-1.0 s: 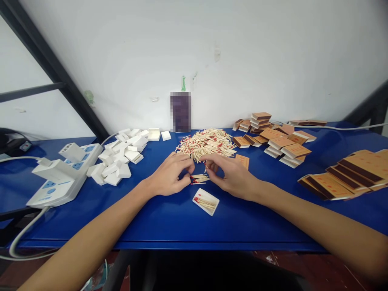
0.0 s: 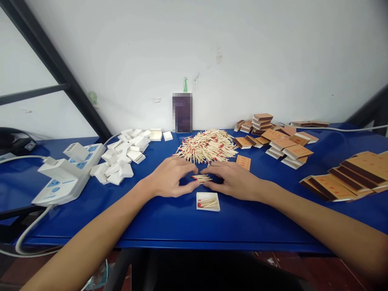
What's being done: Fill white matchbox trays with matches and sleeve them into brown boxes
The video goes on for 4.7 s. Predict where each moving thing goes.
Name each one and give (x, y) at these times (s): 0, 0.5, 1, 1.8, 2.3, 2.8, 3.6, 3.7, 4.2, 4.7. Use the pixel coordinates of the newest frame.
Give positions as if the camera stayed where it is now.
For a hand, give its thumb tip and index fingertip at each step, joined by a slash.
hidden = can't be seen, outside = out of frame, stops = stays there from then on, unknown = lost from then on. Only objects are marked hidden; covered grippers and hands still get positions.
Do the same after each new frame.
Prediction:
small bunch of red-tipped matches: (202, 178) (204, 178) (206, 177) (207, 195) stops
left hand: (199, 184)/(197, 177) (202, 181)/(199, 179) (202, 179)/(197, 179) (205, 207)/(203, 194) (205, 204)/(204, 192) (204, 204)/(205, 193) (206, 204)/(190, 192) (205, 203)/(189, 192) (205, 204)/(198, 194) (205, 204)/(203, 193)
right hand: (204, 182)/(200, 176) (205, 179)/(208, 181) (205, 178)/(208, 181) (212, 200)/(215, 201) (217, 195)/(214, 198) (215, 196)/(211, 199) (210, 193)/(218, 193) (211, 196)/(211, 189) (214, 192)/(219, 195) (209, 194)/(217, 194)

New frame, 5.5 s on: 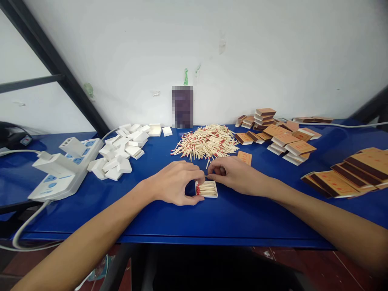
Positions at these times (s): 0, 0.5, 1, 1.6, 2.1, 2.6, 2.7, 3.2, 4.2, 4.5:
left hand: (202, 199)/(200, 187) (201, 193)/(193, 180) (205, 200)/(197, 186) (204, 199)/(200, 187) (203, 198)/(201, 186) (204, 203)/(202, 188) (206, 208)/(203, 189) (196, 171)/(203, 174) (197, 177)/(206, 177) (197, 174)/(201, 176)
right hand: (208, 176)/(212, 180) (210, 178)/(211, 181) (202, 187)/(210, 186) (215, 180)/(211, 186) (213, 183)/(206, 185) (213, 181)/(211, 186) (215, 170)/(210, 175) (221, 162)/(217, 162) (210, 165)/(204, 163) (208, 165)/(205, 166)

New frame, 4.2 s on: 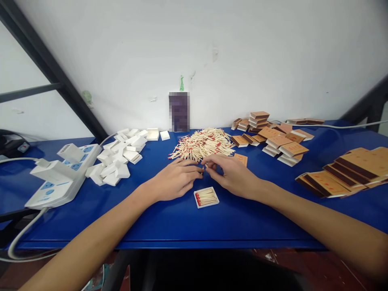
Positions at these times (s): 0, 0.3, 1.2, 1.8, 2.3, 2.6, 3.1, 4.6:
left hand: (195, 181)/(203, 180) (194, 178)/(199, 179) (187, 185)/(190, 176) (191, 179)/(193, 180) (196, 179)/(199, 177) (196, 178)/(196, 179) (197, 178)/(196, 180) (196, 181)/(198, 172)
right hand: (207, 169)/(201, 166) (204, 169)/(202, 169) (206, 173)/(197, 172) (208, 173)/(202, 178) (221, 160)/(210, 161) (231, 165)/(223, 166) (213, 171)/(216, 173) (212, 170)/(203, 170)

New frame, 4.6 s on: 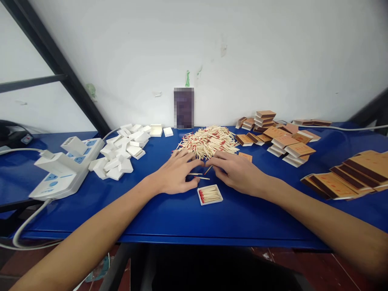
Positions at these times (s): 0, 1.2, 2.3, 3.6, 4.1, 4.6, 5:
left hand: (199, 178)/(202, 169) (197, 180)/(201, 174) (202, 170)/(202, 170) (199, 169)/(201, 166) (199, 167)/(204, 161) (197, 169)/(203, 166) (194, 168)/(200, 168)
right hand: (216, 167)/(206, 168) (216, 164)/(225, 170) (208, 178)/(206, 181) (216, 166)/(210, 166) (212, 168)/(206, 168) (213, 171)/(206, 172) (213, 164)/(204, 165)

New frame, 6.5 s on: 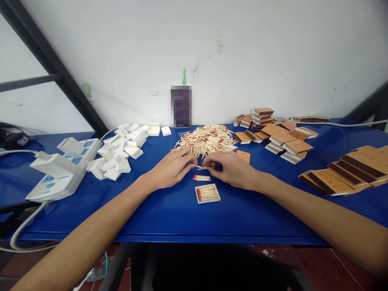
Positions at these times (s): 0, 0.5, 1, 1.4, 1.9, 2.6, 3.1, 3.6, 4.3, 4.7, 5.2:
left hand: (194, 164)/(195, 167) (198, 160)/(198, 162) (189, 164)/(190, 166) (188, 166)/(194, 167) (195, 167)/(193, 168) (193, 161)/(184, 172) (187, 165)/(174, 172) (188, 163)/(175, 171) (188, 161)/(197, 162) (185, 162)/(194, 167) (185, 162)/(189, 162)
right hand: (209, 168)/(204, 169) (202, 159)/(199, 160) (202, 168)/(200, 170) (206, 170)/(202, 174) (215, 157)/(213, 158) (210, 163)/(202, 161) (205, 168)/(201, 172) (203, 171)/(203, 174) stops

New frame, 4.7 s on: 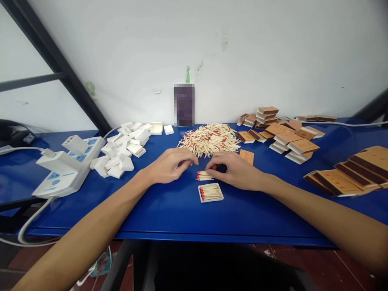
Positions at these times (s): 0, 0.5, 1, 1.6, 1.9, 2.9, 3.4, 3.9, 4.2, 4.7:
small bunch of red-tipped matches: (205, 175) (205, 175) (205, 175) (205, 174) (205, 172) (205, 169) (203, 170) (210, 182) (209, 187) (212, 192)
left hand: (188, 161)/(197, 166) (188, 161)/(192, 161) (188, 161)/(190, 162) (204, 179)/(203, 170) (202, 175)/(202, 173) (197, 171)/(197, 172) (196, 171)/(194, 172) (205, 184)/(202, 184) (204, 193)/(202, 190) (216, 212)/(204, 190)
right hand: (207, 170)/(206, 174) (208, 170)/(207, 174) (213, 163)/(207, 164) (207, 180)/(204, 174) (206, 174)/(206, 174) (215, 169)/(215, 172) (213, 191)/(215, 190) (218, 161)/(216, 164) (218, 188)/(220, 187) (220, 188)/(222, 189)

